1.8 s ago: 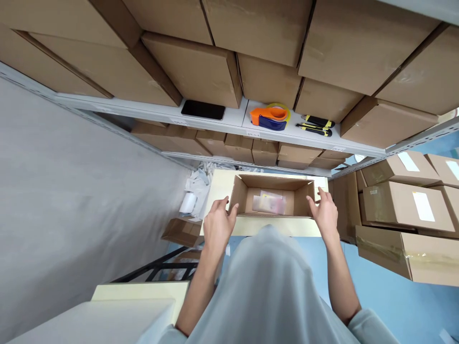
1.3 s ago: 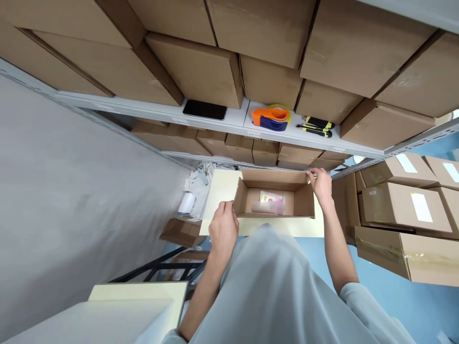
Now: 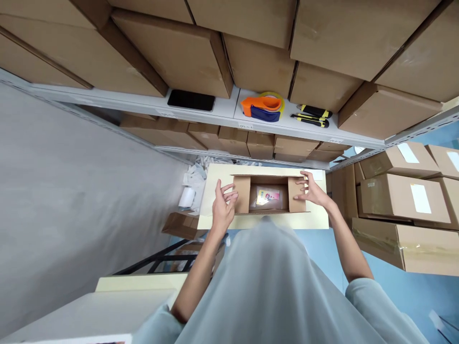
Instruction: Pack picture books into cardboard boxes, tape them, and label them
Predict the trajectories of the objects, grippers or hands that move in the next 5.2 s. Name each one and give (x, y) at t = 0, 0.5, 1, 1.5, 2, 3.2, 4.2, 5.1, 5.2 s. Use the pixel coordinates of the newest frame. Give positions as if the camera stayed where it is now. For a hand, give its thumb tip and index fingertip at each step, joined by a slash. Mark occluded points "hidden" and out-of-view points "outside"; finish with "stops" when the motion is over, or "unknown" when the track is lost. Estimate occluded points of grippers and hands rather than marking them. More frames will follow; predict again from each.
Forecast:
orange and blue tape dispenser with yellow tape: (263, 107) (263, 107) (263, 107) (263, 107) (263, 107) (258, 107) (265, 181) (278, 204) (280, 204)
left hand: (236, 193)/(221, 178) (242, 182)/(238, 180) (246, 193)/(241, 184) (245, 191)/(240, 180) (250, 187)/(248, 176) (237, 152)/(243, 141) (253, 207)/(256, 202) (239, 223)/(252, 217) (239, 226)/(253, 222)
right hand: (293, 195)/(299, 175) (302, 195)/(300, 184) (300, 194)/(299, 194) (299, 191)/(300, 189) (305, 192)/(305, 197) (263, 121)/(263, 104) (255, 201)/(252, 193) (285, 211)/(280, 213) (286, 212)/(282, 214)

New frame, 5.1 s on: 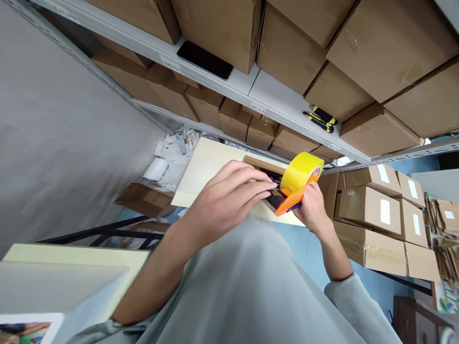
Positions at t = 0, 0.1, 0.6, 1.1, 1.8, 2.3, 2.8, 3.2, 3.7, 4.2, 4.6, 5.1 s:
brown cardboard box: (267, 177) (267, 177) (267, 177) (267, 177) (258, 174) (257, 174) (254, 174) (254, 176) (262, 181) (271, 183) (268, 184) (263, 183)
orange and blue tape dispenser with yellow tape: (294, 184) (295, 185) (284, 194) (291, 199) (287, 176) (282, 182) (273, 179) (268, 179) (269, 180) (271, 182) (320, 192) (330, 197)
left hand: (266, 190)/(275, 189) (265, 193)/(275, 194) (256, 197)/(260, 201) (227, 186)/(225, 190) (234, 167)/(236, 173) (236, 164)/(236, 169) (230, 162)/(228, 169) (225, 163)/(224, 169) (235, 171)/(233, 169) (244, 171)/(240, 173) (243, 170)/(237, 170) (241, 171)/(237, 169)
right hand: (291, 196)/(286, 196) (292, 197)/(288, 198) (283, 206)/(282, 210) (293, 214)/(303, 212) (281, 180)/(291, 184) (278, 185)/(288, 188) (267, 181)/(284, 183) (259, 180)/(276, 184) (258, 182)/(276, 186) (257, 182)/(276, 191) (317, 195)/(326, 205) (331, 200)/(336, 205)

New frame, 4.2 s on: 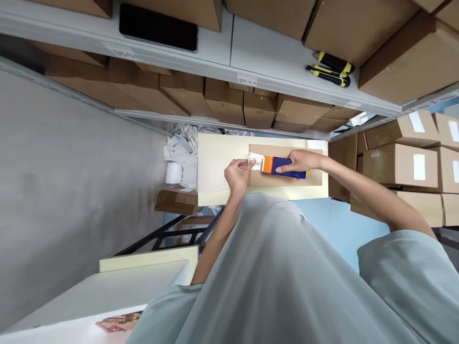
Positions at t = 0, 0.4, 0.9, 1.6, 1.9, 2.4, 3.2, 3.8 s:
brown cardboard box: (285, 166) (282, 166) (276, 165) (274, 166) (278, 166) (286, 168) stops
orange and blue tape dispenser with yellow tape: (285, 166) (342, 166) (353, 166) (328, 170) (334, 167) (317, 114) (272, 52) (273, 54)
left hand: (254, 160)/(250, 163) (252, 159)/(246, 160) (250, 159)/(245, 158) (251, 161)/(243, 160) (252, 160)/(246, 161) (307, 136)/(316, 119) (261, 137)/(253, 119) (270, 161)/(249, 150)
right hand: (271, 173)/(294, 176) (342, 172)/(352, 178) (356, 170)/(361, 174) (325, 174)/(333, 173) (329, 172)/(334, 171) (322, 127)/(324, 115) (287, 78)/(290, 50) (302, 163)/(322, 155)

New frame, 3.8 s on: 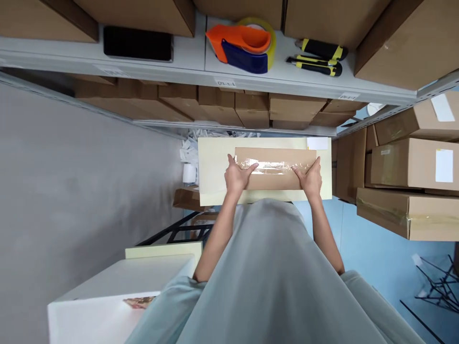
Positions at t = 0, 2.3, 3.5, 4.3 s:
brown cardboard box: (275, 169) (276, 162) (248, 176) (246, 171)
left hand: (259, 164)/(238, 153) (245, 192)/(232, 177) (203, 185)/(200, 172) (248, 119)/(250, 103)

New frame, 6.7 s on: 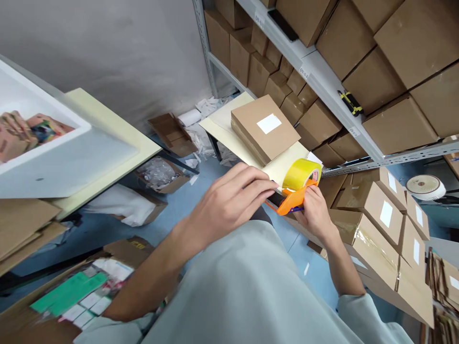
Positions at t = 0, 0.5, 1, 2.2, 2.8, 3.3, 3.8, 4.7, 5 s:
brown cardboard box: (265, 129) (265, 129) (265, 129) (260, 121) (270, 129) (271, 129) stops
orange and blue tape dispenser with yellow tape: (297, 187) (273, 183) (283, 181) (285, 182) (297, 181) (301, 148) (278, 157) (275, 176) (312, 163)
left hand: (268, 191)/(280, 189) (255, 176)/(256, 179) (248, 157)/(248, 160) (272, 149)/(257, 145) (267, 150)/(254, 145) (268, 150)/(255, 145) unknown
right hand: (292, 201)/(287, 200) (272, 194)/(277, 193) (281, 188)/(286, 187) (280, 188)/(283, 188) (296, 186)/(295, 184) (304, 151)/(301, 155) (282, 162)/(275, 160) (277, 181)/(272, 177) (310, 166)/(306, 170)

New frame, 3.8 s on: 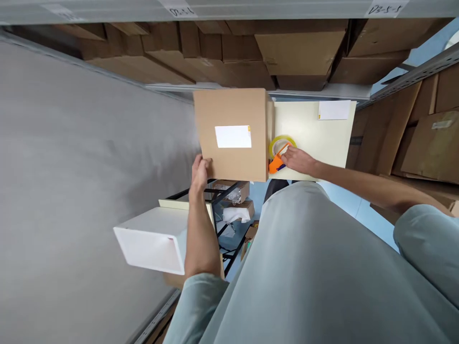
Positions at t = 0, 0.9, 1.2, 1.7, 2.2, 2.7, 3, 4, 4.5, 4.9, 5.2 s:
brown cardboard box: (243, 133) (240, 136) (241, 135) (244, 128) (254, 121) (249, 123) (249, 125) (231, 130) (233, 128) (236, 136) (236, 136)
orange and blue tape dispenser with yellow tape: (280, 155) (293, 172) (332, 122) (302, 120) (285, 167) (293, 170) (339, 150) (300, 153) (289, 132) (303, 125) (278, 110)
right hand: (288, 158)/(280, 159) (297, 177)/(290, 175) (330, 130)/(329, 135) (305, 124)/(307, 126) (288, 172)/(286, 171) (298, 177)/(293, 173) (342, 157)/(338, 154) (304, 156)/(299, 155) (287, 142)/(288, 137) (290, 131)/(300, 129) (270, 121)/(285, 113)

